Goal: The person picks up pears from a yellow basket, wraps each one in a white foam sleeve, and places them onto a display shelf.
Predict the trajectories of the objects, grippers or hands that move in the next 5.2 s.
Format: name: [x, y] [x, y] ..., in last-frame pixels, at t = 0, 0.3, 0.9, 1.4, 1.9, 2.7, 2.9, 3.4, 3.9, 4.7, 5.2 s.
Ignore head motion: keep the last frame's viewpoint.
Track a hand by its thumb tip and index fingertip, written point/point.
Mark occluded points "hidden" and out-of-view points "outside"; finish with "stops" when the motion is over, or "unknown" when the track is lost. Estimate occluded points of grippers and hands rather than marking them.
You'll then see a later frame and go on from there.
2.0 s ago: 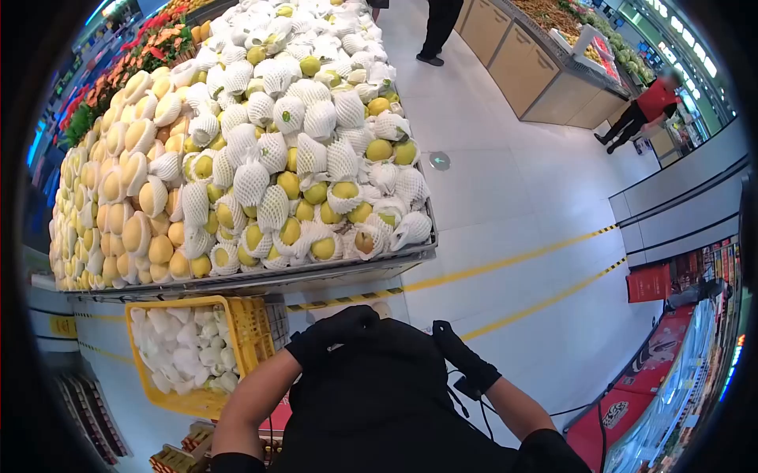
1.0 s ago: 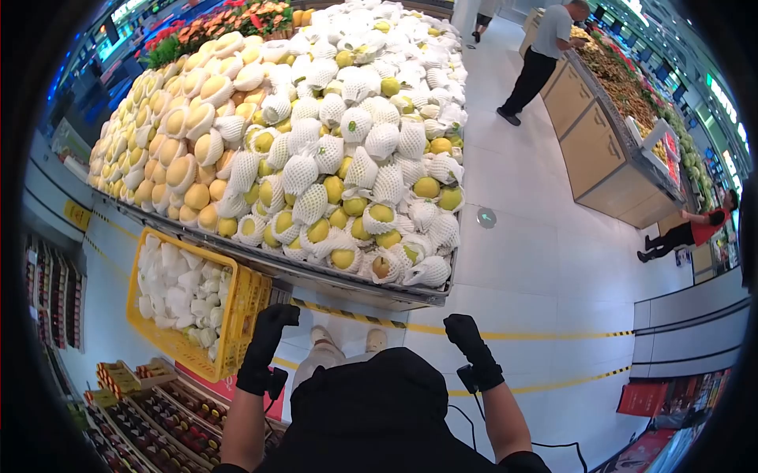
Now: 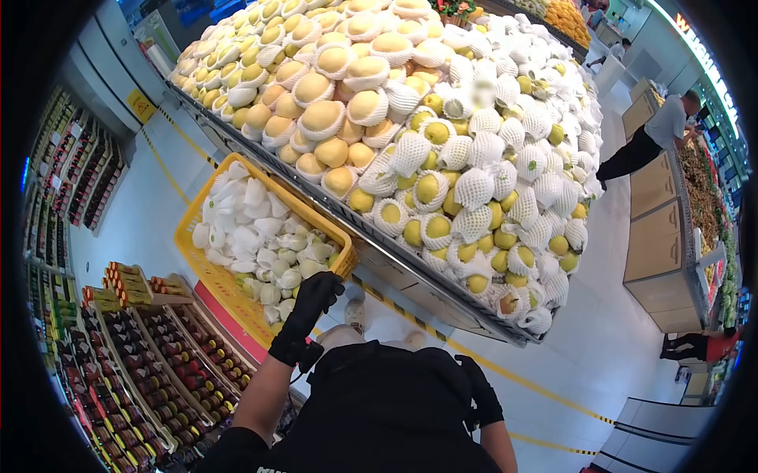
left hand: [330, 278]/[340, 281] [297, 261]/[306, 266] [273, 248]/[283, 252] [234, 255]/[243, 257] [213, 274]/[231, 281] [263, 237]/[272, 234] [294, 224]/[302, 222] [384, 227]/[385, 222] [348, 270]/[360, 281] [264, 304]/[259, 301] [267, 289]/[265, 284]
right hand: [463, 361]/[455, 357] [440, 357]/[434, 354] [428, 370]/[435, 351] [438, 326]/[435, 326] [392, 283]/[402, 293] [437, 280]/[443, 293] [464, 284]/[464, 294] [518, 299]/[512, 295] [503, 282]/[503, 287] [398, 299]/[386, 295] [346, 292]/[336, 290]

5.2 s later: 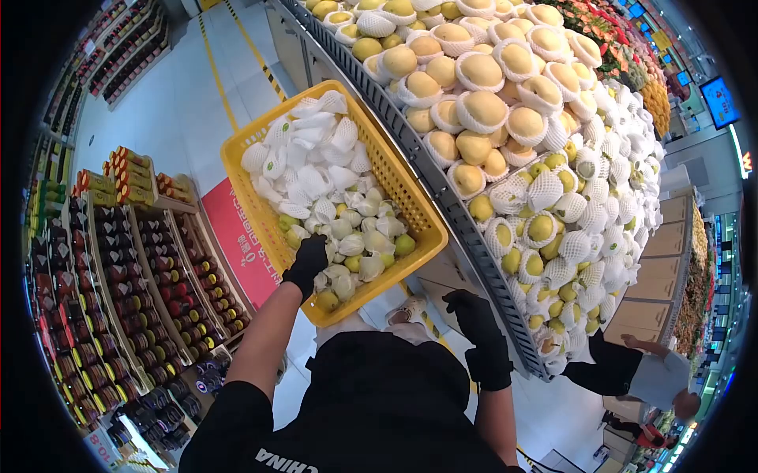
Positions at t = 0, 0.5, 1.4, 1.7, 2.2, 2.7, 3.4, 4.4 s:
green pear in thin white paper: hidden [318, 247] [415, 229] [430, 242] [429, 228] [423, 225] [440, 243] [448, 263]
left hand: [326, 252]/[324, 244] [326, 261]/[324, 248] [424, 256]/[403, 210] [439, 272]/[423, 222] [427, 256]/[421, 213] [432, 250]/[416, 209] [437, 273]/[428, 220] [352, 214]/[356, 211]
right hand: [459, 306]/[448, 299] [450, 300]/[439, 293] [432, 253]/[424, 236] [433, 256]/[433, 232] [455, 244]/[453, 223] [442, 247]/[449, 223] [440, 261]/[441, 237] [451, 272]/[446, 260]

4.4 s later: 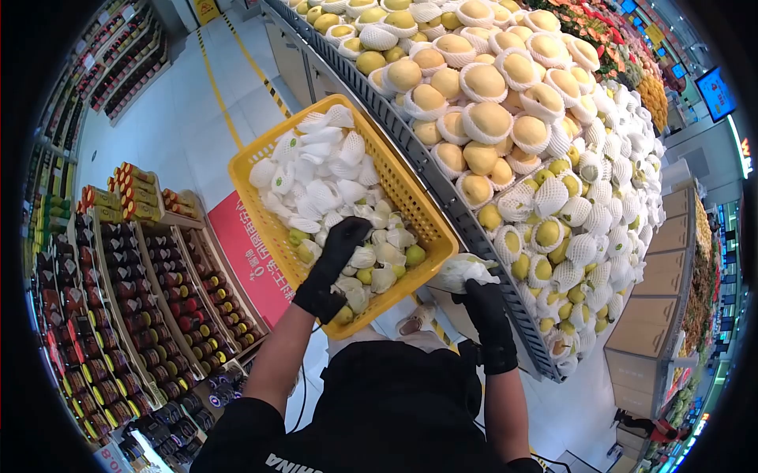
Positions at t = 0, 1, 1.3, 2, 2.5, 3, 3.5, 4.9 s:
green pear in thin white paper: [462, 273] [465, 281] [461, 285] [456, 289] [461, 275] [520, 271] [548, 283] [547, 268]
white foam net sleeve: [352, 148] [352, 148] [352, 148] [358, 147] [381, 174] [478, 248] [523, 262] [531, 257]
left hand: [366, 228]/[369, 225] [332, 123]/[335, 119] [346, 175]/[348, 164] [342, 163]/[344, 153] [348, 184]/[357, 192] [445, 246]/[446, 247] [519, 264]/[517, 251] [541, 259]/[537, 245]
right hand: [465, 282]/[459, 270] [468, 293]/[462, 279] [464, 294]/[459, 280] [461, 299]/[456, 284] [467, 285]/[459, 267] [517, 290]/[529, 260] [552, 309]/[560, 273] [563, 281]/[560, 273]

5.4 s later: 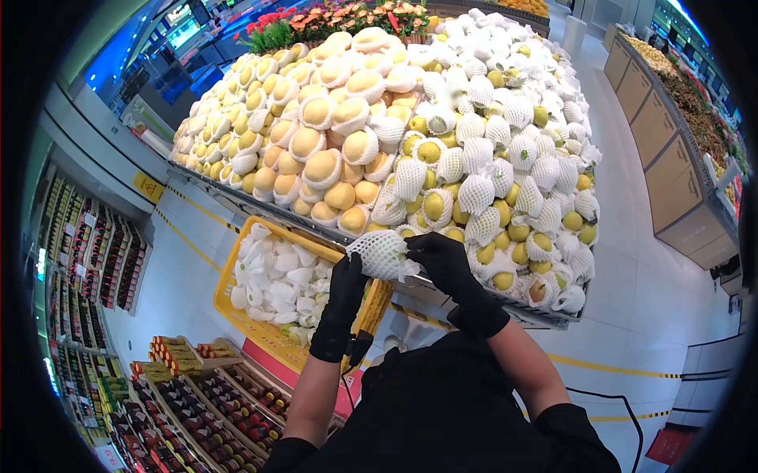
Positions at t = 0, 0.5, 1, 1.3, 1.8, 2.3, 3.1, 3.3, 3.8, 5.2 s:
green pear in thin white paper: [384, 254] [388, 253] [394, 257] [405, 252] [455, 245] [509, 244] [544, 184] [535, 141] [515, 78] hidden
white foam net sleeve: [379, 254] [383, 253] [390, 256] [402, 252] [453, 247] [508, 247] [543, 185] [534, 142] [514, 80] hidden
left hand: [357, 253]/[370, 247] [355, 254]/[363, 246] [367, 251]/[375, 233] [391, 247]/[399, 241] [474, 262]/[459, 236] [494, 249]/[495, 253] [396, 275]/[402, 271] [404, 276]/[408, 271] [402, 262]/[406, 258] [393, 262]/[409, 263]
right hand: [411, 256]/[413, 250] [414, 256]/[416, 249] [419, 263]/[420, 256] [427, 262]/[430, 254] [491, 247]/[494, 230] [514, 250]/[501, 240] [539, 190]/[540, 180] [530, 143]/[534, 139] [508, 74]/[519, 84] [536, 185]/[539, 194]

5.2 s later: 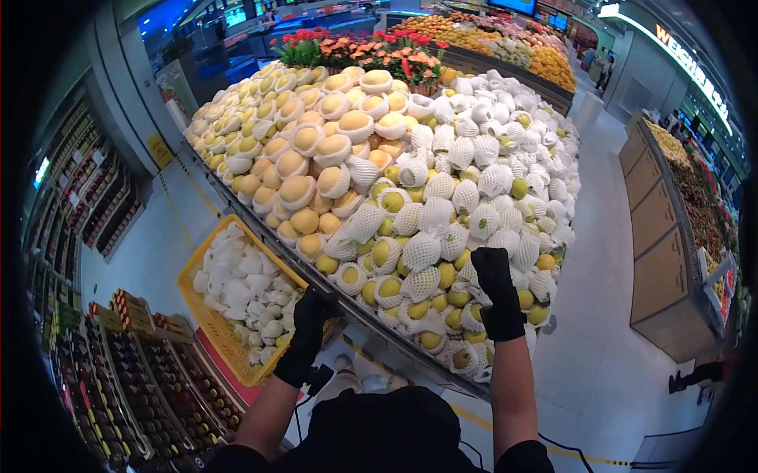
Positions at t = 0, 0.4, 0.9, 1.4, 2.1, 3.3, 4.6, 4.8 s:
green pear in thin white paper: hidden hidden hidden hidden hidden [267, 328] [246, 289] [256, 291]
left hand: [315, 290]/[331, 296] [291, 307]/[311, 310] [253, 329]/[262, 332] [228, 341]/[230, 338] [244, 339]/[244, 335] [271, 338]/[267, 319] [232, 291]/[242, 289] [228, 291]/[238, 291]
right hand: [473, 255]/[476, 264] [444, 278]/[443, 287] [380, 307]/[377, 312] [314, 329]/[308, 331] [296, 331]/[297, 331] [296, 337]/[296, 335] [240, 297]/[254, 283] [250, 297]/[261, 285]

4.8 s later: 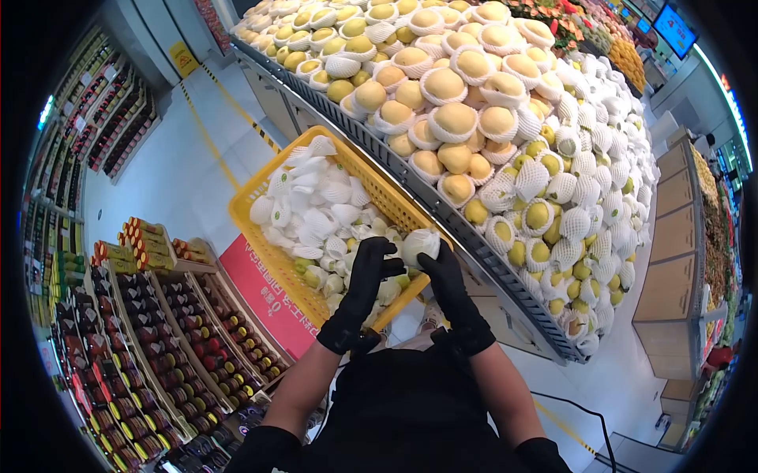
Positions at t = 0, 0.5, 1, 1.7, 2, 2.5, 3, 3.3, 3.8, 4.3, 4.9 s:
green pear in thin white paper: [420, 247] [431, 262] [431, 270] [424, 275] [423, 277] [410, 284] [420, 297] [425, 299] [435, 296] [511, 295] [563, 277]
white foam net sleeve: [261, 210] [261, 210] [261, 210] [261, 210] [267, 203] [266, 203] [262, 201] [261, 202] [271, 211] [448, 222] [543, 248]
left hand: [379, 246]/[387, 244] [329, 242]/[337, 256] [306, 206]/[301, 199] [269, 209]/[257, 206] [272, 213]/[266, 208] [263, 213]/[263, 210] [271, 208]/[267, 205] [270, 211]/[267, 208] [280, 208]/[284, 209] [434, 230]/[432, 230] [532, 270]/[541, 249]
right hand: [419, 257]/[422, 238] [430, 271]/[428, 253] [428, 280]/[427, 264] [420, 285]/[421, 267] [419, 286]/[420, 270] [407, 295]/[407, 276] [417, 306]/[420, 288] [421, 309]/[424, 292] [432, 305]/[430, 287] [507, 310]/[507, 287] [556, 293]/[568, 265]

